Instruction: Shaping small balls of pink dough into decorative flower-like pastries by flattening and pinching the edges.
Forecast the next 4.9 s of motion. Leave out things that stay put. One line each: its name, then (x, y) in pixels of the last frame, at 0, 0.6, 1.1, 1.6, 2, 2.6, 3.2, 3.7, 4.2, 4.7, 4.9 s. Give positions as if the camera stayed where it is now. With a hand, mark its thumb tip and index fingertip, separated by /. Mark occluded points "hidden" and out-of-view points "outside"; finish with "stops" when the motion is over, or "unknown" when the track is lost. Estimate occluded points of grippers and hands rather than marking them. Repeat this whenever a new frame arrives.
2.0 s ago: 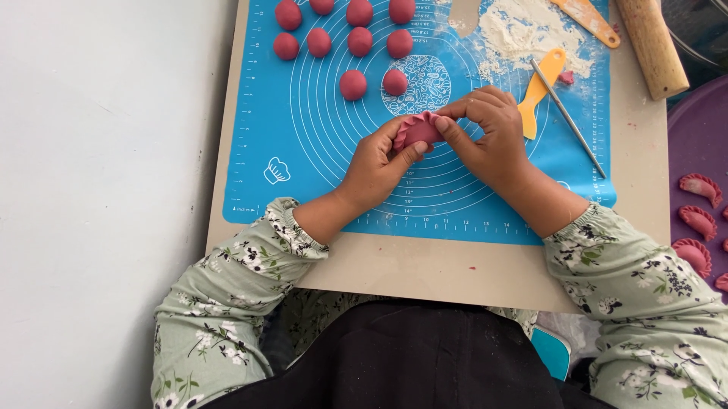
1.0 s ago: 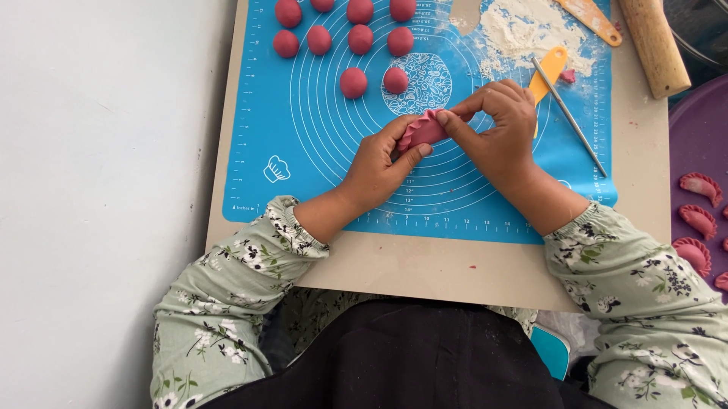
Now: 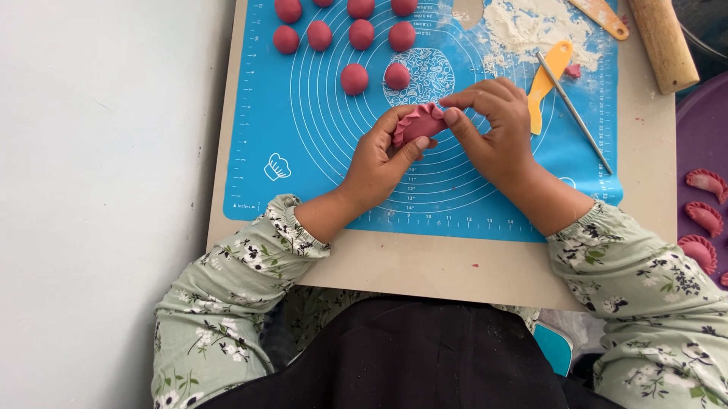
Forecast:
pink pleated dumpling: (420, 124) (422, 128) (422, 131) (419, 133) (415, 141) (410, 140) (409, 137) (412, 134) (408, 135) (403, 138) (401, 137)
left hand: (425, 141)/(425, 110) (427, 145)/(426, 112) (431, 146)/(432, 113) (425, 144)/(427, 116) (426, 136)/(429, 131) (420, 132)/(423, 129) (421, 133)/(424, 129) (409, 124)/(415, 117) (416, 129)/(419, 119) (420, 128)/(422, 125) (415, 128)/(419, 125)
right hand: (445, 108)/(442, 101) (448, 107)/(443, 114) (443, 109)/(443, 115) (442, 113)/(444, 119) (437, 120)/(435, 121) (431, 124)/(437, 124) (431, 117)/(439, 129) (442, 119)/(439, 115) (434, 121)/(433, 121) stops

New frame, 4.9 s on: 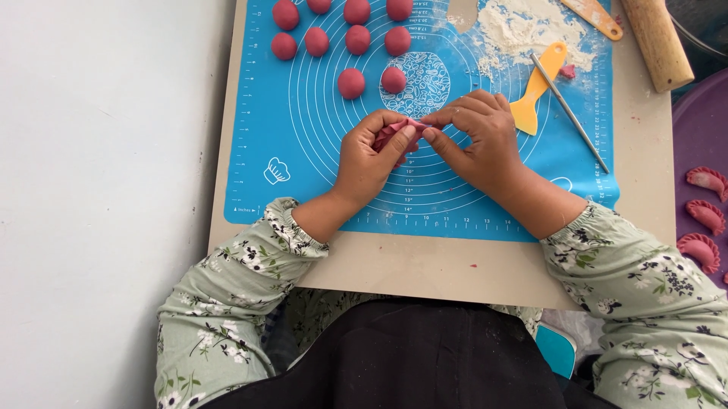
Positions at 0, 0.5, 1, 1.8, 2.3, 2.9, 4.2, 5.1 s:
pink pleated dumpling: (397, 139) (400, 140) (398, 138) (408, 138) (380, 131) (473, 123) outside outside
left hand: (410, 129)/(414, 126) (418, 131)/(420, 127) (405, 123)/(410, 117) (374, 116)/(393, 84) (331, 163)/(329, 93) (445, 166)/(431, 97) (421, 146)/(411, 97) (432, 144)/(427, 94)
right hand: (426, 123)/(425, 124) (434, 114)/(441, 125) (420, 130)/(422, 134) (410, 143)/(414, 111) (378, 144)/(380, 123) (449, 132)/(458, 109) outside outside

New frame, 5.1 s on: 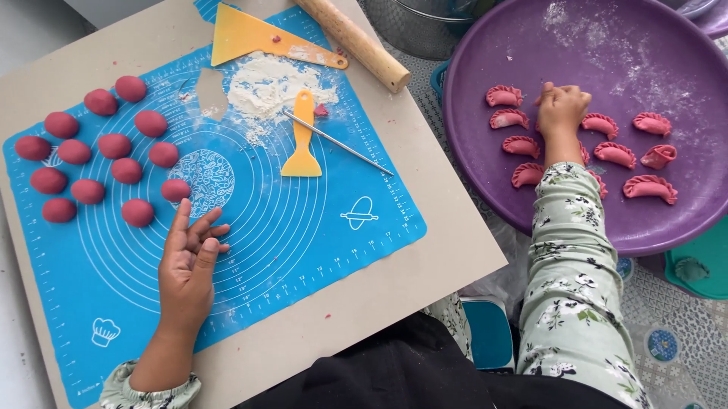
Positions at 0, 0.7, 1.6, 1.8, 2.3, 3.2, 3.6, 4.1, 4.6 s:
pink dough ball: (138, 212) (138, 212) (138, 212) (138, 212) (138, 212) (196, 207) (185, 231) (184, 237) (173, 227)
left hand: (209, 242)/(184, 201) (210, 243)/(186, 204) (209, 243)/(186, 205) (207, 244)/(183, 206) (205, 239)/(199, 205) (197, 222)/(179, 199) (189, 247)/(153, 235) (188, 247)/(161, 230) (165, 256)/(149, 237)
right hand: (547, 80)/(540, 100) (541, 77)/(534, 102) (559, 68)/(563, 59) (566, 67)/(541, 87) (551, 60)/(548, 61) (224, 242)/(213, 235) (173, 256)/(164, 236) (173, 259)/(171, 240) (183, 238)/(172, 214)

